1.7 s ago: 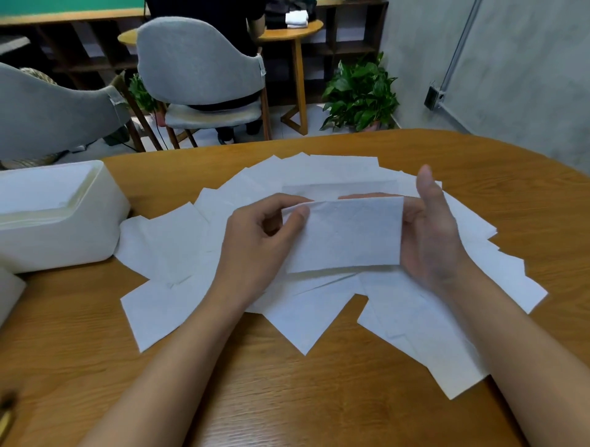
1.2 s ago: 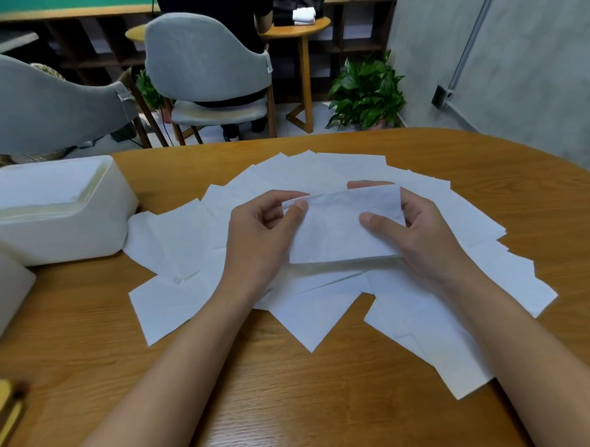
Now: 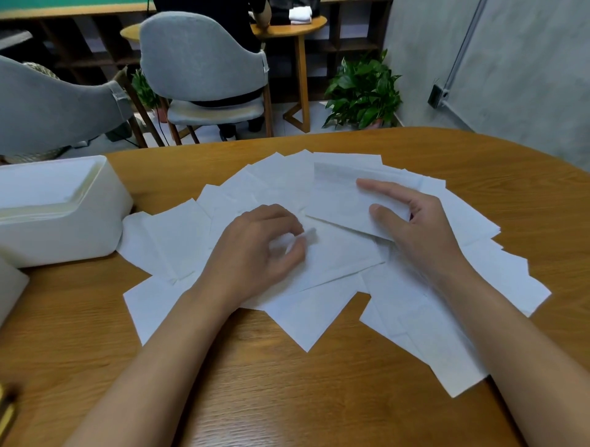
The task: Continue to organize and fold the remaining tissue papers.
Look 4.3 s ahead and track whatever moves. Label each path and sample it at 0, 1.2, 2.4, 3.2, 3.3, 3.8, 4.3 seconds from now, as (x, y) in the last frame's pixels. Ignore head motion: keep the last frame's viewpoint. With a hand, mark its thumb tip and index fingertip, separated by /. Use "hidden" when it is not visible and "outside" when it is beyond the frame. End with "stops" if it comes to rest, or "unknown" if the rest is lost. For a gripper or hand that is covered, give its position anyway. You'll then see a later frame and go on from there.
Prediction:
stack of white tissues: (364, 199) (332, 228) (367, 198) (347, 199) (341, 197) (330, 228) (331, 226)
white tissue: (327, 253) (331, 229) hidden hidden hidden hidden hidden
white tissue: hidden hidden (333, 260) (334, 236) (332, 236) (325, 239) hidden
left hand: (303, 237)/(301, 236) (310, 222)/(304, 197) (344, 285)/(335, 244) (321, 231)/(321, 232) (314, 215)/(316, 214) (309, 205)/(296, 189) (306, 211)/(284, 175)
right hand: (374, 207)/(361, 180) (347, 221)/(345, 209) (382, 204)/(367, 183) (371, 197)/(348, 201) (366, 201)/(349, 224) (345, 225)/(339, 213) (347, 226)/(335, 209)

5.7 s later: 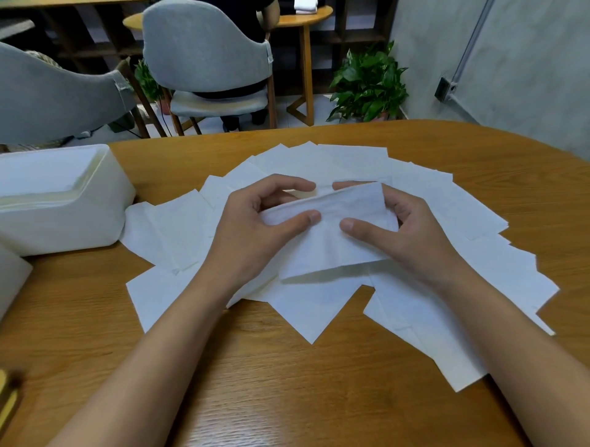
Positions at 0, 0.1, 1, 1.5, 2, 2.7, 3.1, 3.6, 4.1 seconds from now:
stack of white tissues: (336, 217) (333, 225) (368, 191) (362, 192) (360, 181) (332, 222) (339, 208) (373, 192) (370, 181)
white tissue: hidden hidden (335, 245) (342, 243) (325, 228) (329, 228) hidden hidden hidden
white tissue: hidden hidden hidden hidden hidden hidden hidden (336, 241) (345, 226)
left hand: (316, 214)/(311, 191) (317, 214)/(311, 190) (334, 262)/(325, 233) (321, 237)/(325, 234) (302, 192)/(309, 188) (313, 201)/(298, 171) (314, 206)/(295, 166) (343, 266)/(332, 232) (313, 218)/(320, 214)
right hand: (347, 222)/(340, 190) (343, 224)/(338, 183) (383, 198)/(373, 174) (378, 201)/(363, 182) (387, 184)/(356, 209) (344, 218)/(354, 155) (356, 206)/(381, 134) (387, 194)/(376, 175) (382, 189)/(368, 178)

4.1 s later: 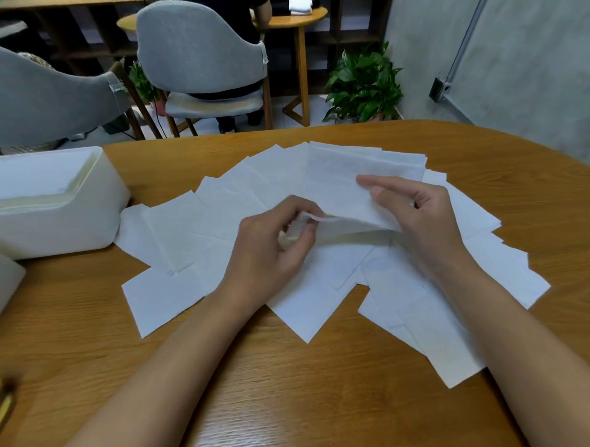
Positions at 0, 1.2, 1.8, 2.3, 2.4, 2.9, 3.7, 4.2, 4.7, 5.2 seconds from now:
stack of white tissues: (363, 182) (336, 209) (332, 211) (355, 198) (357, 197) (355, 200) (371, 172) (353, 191) (331, 219) (333, 220)
white tissue: (339, 227) (336, 211) hidden hidden hidden hidden hidden hidden hidden hidden
white tissue: hidden hidden hidden (331, 259) (331, 259) (335, 253) (330, 210) (327, 221) (330, 223) (332, 220)
left hand: (307, 219)/(314, 215) (302, 201)/(272, 168) (306, 205)/(291, 164) (315, 224)/(295, 175) (331, 259)/(327, 224) (335, 261)/(336, 259) (301, 211)/(301, 200) (293, 197)/(296, 194) (298, 199)/(299, 196) (303, 203)/(302, 200)
right hand: (375, 189)/(362, 179) (349, 204)/(347, 166) (346, 204)/(331, 184) (372, 200)/(359, 186) (373, 201)/(359, 190) (371, 202)/(357, 192) (371, 196)/(375, 194) (363, 210)/(352, 194) (342, 221)/(341, 195) (349, 213)/(342, 206)

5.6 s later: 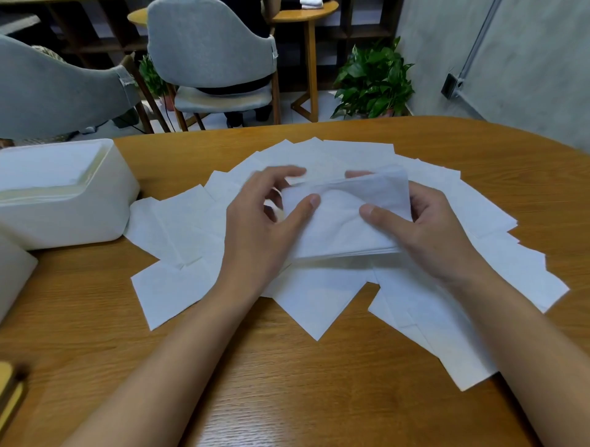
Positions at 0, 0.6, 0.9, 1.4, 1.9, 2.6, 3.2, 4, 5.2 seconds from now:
stack of white tissues: (346, 215) (342, 205) (355, 209) (347, 212) (337, 207) (316, 232) (303, 219) (327, 210) (307, 233)
white tissue: (318, 295) (318, 295) (318, 295) (313, 286) (311, 217) (316, 234) hidden hidden hidden
white tissue: hidden hidden hidden hidden (283, 284) (283, 284) (283, 284) (287, 269) (304, 237)
left hand: (313, 196)/(303, 175) (317, 203)/(294, 153) (318, 274)/(316, 228) (311, 296)/(315, 292) (258, 212)/(265, 211) (290, 231)/(286, 214) (277, 222)/(257, 176) (301, 270)/(301, 271) (285, 229)/(268, 195)
right hand: (364, 207)/(354, 176) (375, 209)/(354, 190) (369, 215)/(355, 193) (364, 218)/(350, 200) (347, 220)/(342, 222) (333, 227)/(322, 194) (334, 224)/(339, 155) (344, 226)/(330, 209) (338, 229)/(322, 190)

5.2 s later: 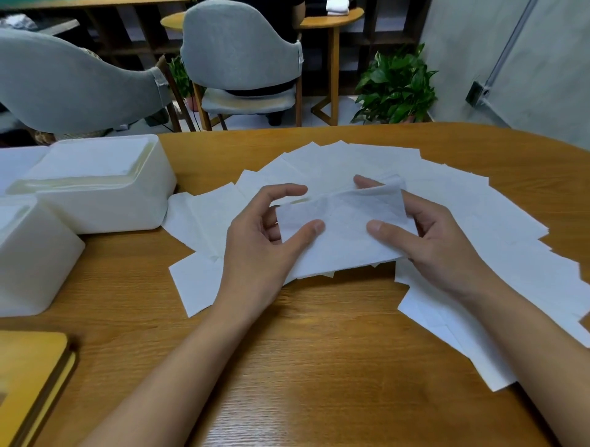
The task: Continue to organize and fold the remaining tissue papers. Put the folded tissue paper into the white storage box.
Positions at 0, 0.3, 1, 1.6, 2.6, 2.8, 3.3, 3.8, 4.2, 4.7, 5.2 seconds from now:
stack of white tissues: (343, 229) (352, 224) (324, 234) (121, 215) outside outside stops
left hand: (322, 224)/(306, 191) (326, 218)/(282, 166) (302, 220)/(283, 176) (52, 218)/(57, 198) outside outside outside outside (167, 193)/(171, 139) (267, 239)/(270, 201) (252, 212)/(261, 206)
right hand: (373, 226)/(358, 189) (376, 229)/(399, 148) (360, 238)/(355, 186) (152, 217)/(150, 190) outside/(3, 162) outside/(15, 178) outside/(17, 163) outside (187, 232)/(202, 158) (287, 251)/(296, 212) (312, 214)/(308, 209)

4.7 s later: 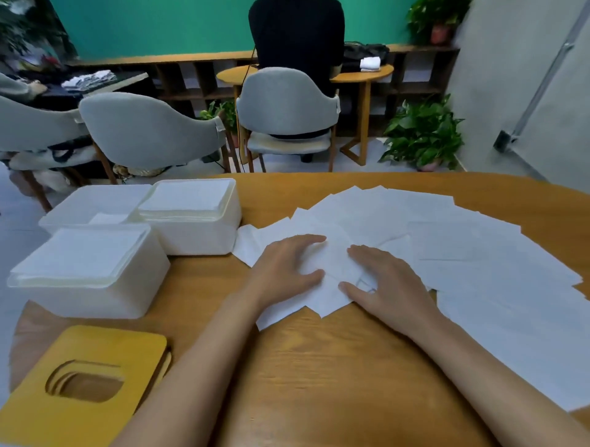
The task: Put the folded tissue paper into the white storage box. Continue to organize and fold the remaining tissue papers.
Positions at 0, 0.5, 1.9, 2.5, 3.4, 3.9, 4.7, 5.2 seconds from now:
thin bunch of white tissues: (334, 260) (341, 252) (370, 238) (352, 253) (370, 236) (359, 254) (349, 269) (350, 272)
white tissue: hidden hidden (363, 272) (348, 257) hidden hidden hidden hidden
white tissue: hidden hidden hidden (334, 299) (352, 276) (349, 260) (348, 270) (349, 273)
left hand: (322, 270)/(325, 237) (313, 246)/(321, 242) (346, 274)/(352, 270) (322, 241)/(326, 238) (341, 289)/(342, 289) (337, 254)/(335, 250) (335, 258)/(334, 250) (337, 262)/(335, 253)
right hand: (341, 281)/(347, 248) (365, 251)/(361, 247) (389, 244)/(376, 230) (367, 248)/(363, 252) (386, 240)/(374, 228) (370, 250)/(365, 245) (363, 254)/(373, 213) (360, 260)/(365, 218)

